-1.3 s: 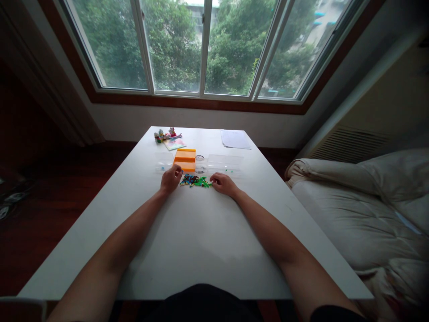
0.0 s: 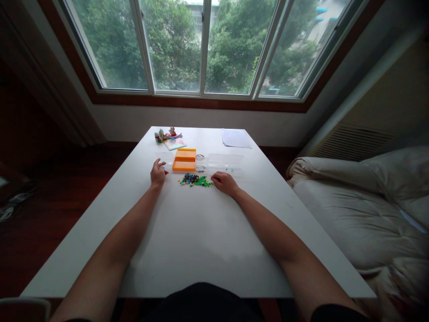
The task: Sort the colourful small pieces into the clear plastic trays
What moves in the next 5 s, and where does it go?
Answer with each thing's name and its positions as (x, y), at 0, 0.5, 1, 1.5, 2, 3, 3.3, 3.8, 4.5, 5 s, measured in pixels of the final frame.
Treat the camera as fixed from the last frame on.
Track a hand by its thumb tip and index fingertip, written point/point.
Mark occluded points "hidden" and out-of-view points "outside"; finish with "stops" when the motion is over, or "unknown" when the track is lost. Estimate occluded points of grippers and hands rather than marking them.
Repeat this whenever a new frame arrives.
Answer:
small green bead: hidden hidden hidden hidden hidden hidden (211, 181) (222, 169) (225, 168) hidden
left hand: (162, 168)/(161, 159) (174, 171)/(177, 168) (180, 174)/(183, 174) stops
right hand: (214, 180)/(212, 181) (215, 183)/(211, 182) (214, 185)/(212, 183) (215, 181)/(214, 180) (216, 176)/(216, 177) (220, 175)/(215, 175) (214, 183)/(212, 182) (224, 171)/(223, 170) (229, 170)/(225, 168) (213, 183)/(211, 181)

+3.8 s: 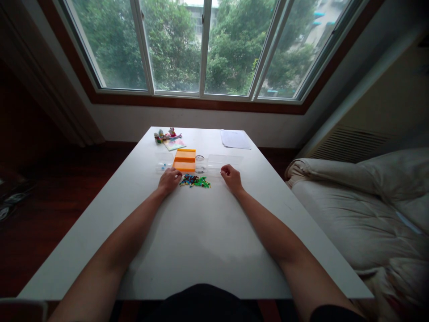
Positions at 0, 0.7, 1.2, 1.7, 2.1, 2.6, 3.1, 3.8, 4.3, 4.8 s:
small green bead: hidden hidden hidden hidden (226, 171) (234, 179) (243, 187) (236, 170) (232, 168) (238, 168)
right hand: (224, 172)/(222, 171) (228, 171)/(224, 169) (212, 183)/(210, 182) (211, 183)/(211, 184) (226, 170)/(224, 169) (234, 168)/(232, 165) (242, 170)/(241, 170) (238, 172)/(237, 171) (233, 170)/(231, 169) (223, 178)/(220, 178)

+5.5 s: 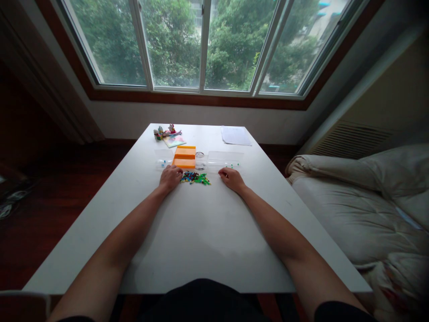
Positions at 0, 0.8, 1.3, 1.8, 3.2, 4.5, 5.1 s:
small blue bead: (182, 172) (173, 164) hidden hidden hidden hidden hidden
left hand: (182, 174)/(183, 174) (170, 166)/(174, 165) (162, 165)/(163, 157) (183, 175)/(185, 174) (187, 170)/(189, 171) (181, 159)/(184, 159) (201, 172)/(202, 173)

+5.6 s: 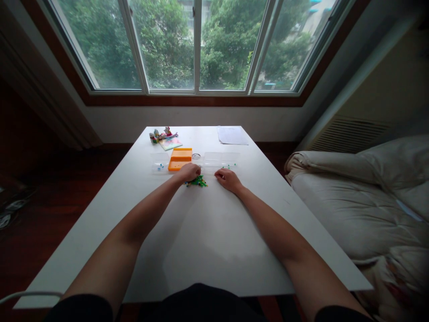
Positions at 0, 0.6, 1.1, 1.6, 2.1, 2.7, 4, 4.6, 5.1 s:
small blue bead: hidden (200, 172) (194, 164) (178, 160) hidden hidden hidden hidden hidden
small green bead: hidden hidden hidden hidden (202, 176) (214, 166) hidden hidden hidden
left hand: (197, 176)/(199, 176) (198, 175)/(199, 176) (192, 166)/(194, 167) (178, 162)/(179, 161) (178, 166)/(181, 167) (174, 174)/(176, 175) (178, 180)/(179, 179) (173, 179)/(175, 179) (177, 181)/(177, 181)
right hand: (218, 177)/(216, 177) (218, 177)/(216, 177) (218, 176)/(216, 177) (211, 178)/(207, 177) (204, 177)/(202, 177) (216, 166)/(214, 166) (214, 170)/(212, 171) stops

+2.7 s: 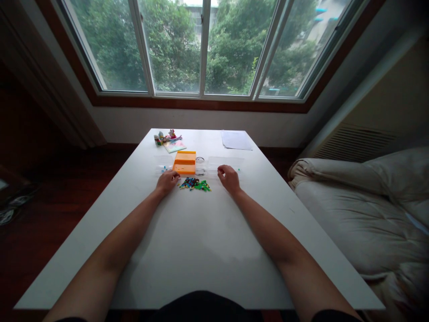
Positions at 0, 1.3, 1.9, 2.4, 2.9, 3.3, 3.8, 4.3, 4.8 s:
small blue bead: hidden hidden hidden (180, 182) (171, 172) hidden hidden hidden hidden
left hand: (178, 178)/(179, 178) (182, 184)/(183, 183) (177, 182)/(179, 182) (181, 184)/(180, 184) (173, 171)/(173, 171) (158, 165)/(159, 163) (181, 178)/(184, 177) (187, 184)/(191, 181) (187, 183)/(190, 181)
right hand: (220, 171)/(218, 171) (218, 175)/(216, 175) (218, 176)/(215, 176) (217, 176)/(215, 177) (217, 177)/(214, 177) (217, 177)/(214, 177) (213, 179)/(211, 180) (200, 190)/(195, 184) (200, 189)/(196, 185)

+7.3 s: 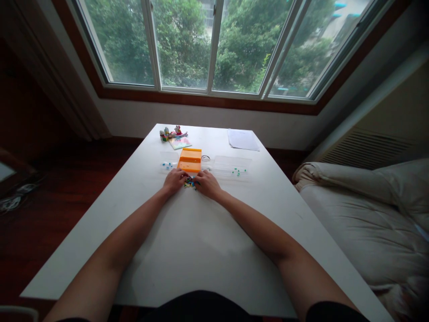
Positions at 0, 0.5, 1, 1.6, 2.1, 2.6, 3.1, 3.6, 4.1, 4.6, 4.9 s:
left hand: (186, 177)/(188, 177) (186, 177)/(188, 177) (186, 177)/(188, 178) (186, 177)/(188, 177) (186, 177)/(189, 177) (190, 178)/(196, 175) (191, 181)/(192, 180) (194, 181)/(195, 181) (192, 180)/(193, 181) (192, 180)/(193, 180) (188, 176)/(190, 176)
right hand: (195, 183)/(194, 182) (195, 181)/(195, 181) (197, 182)/(196, 181) (196, 182)/(195, 180) (205, 168)/(204, 168) (212, 170)/(209, 169) (211, 174)/(209, 174) stops

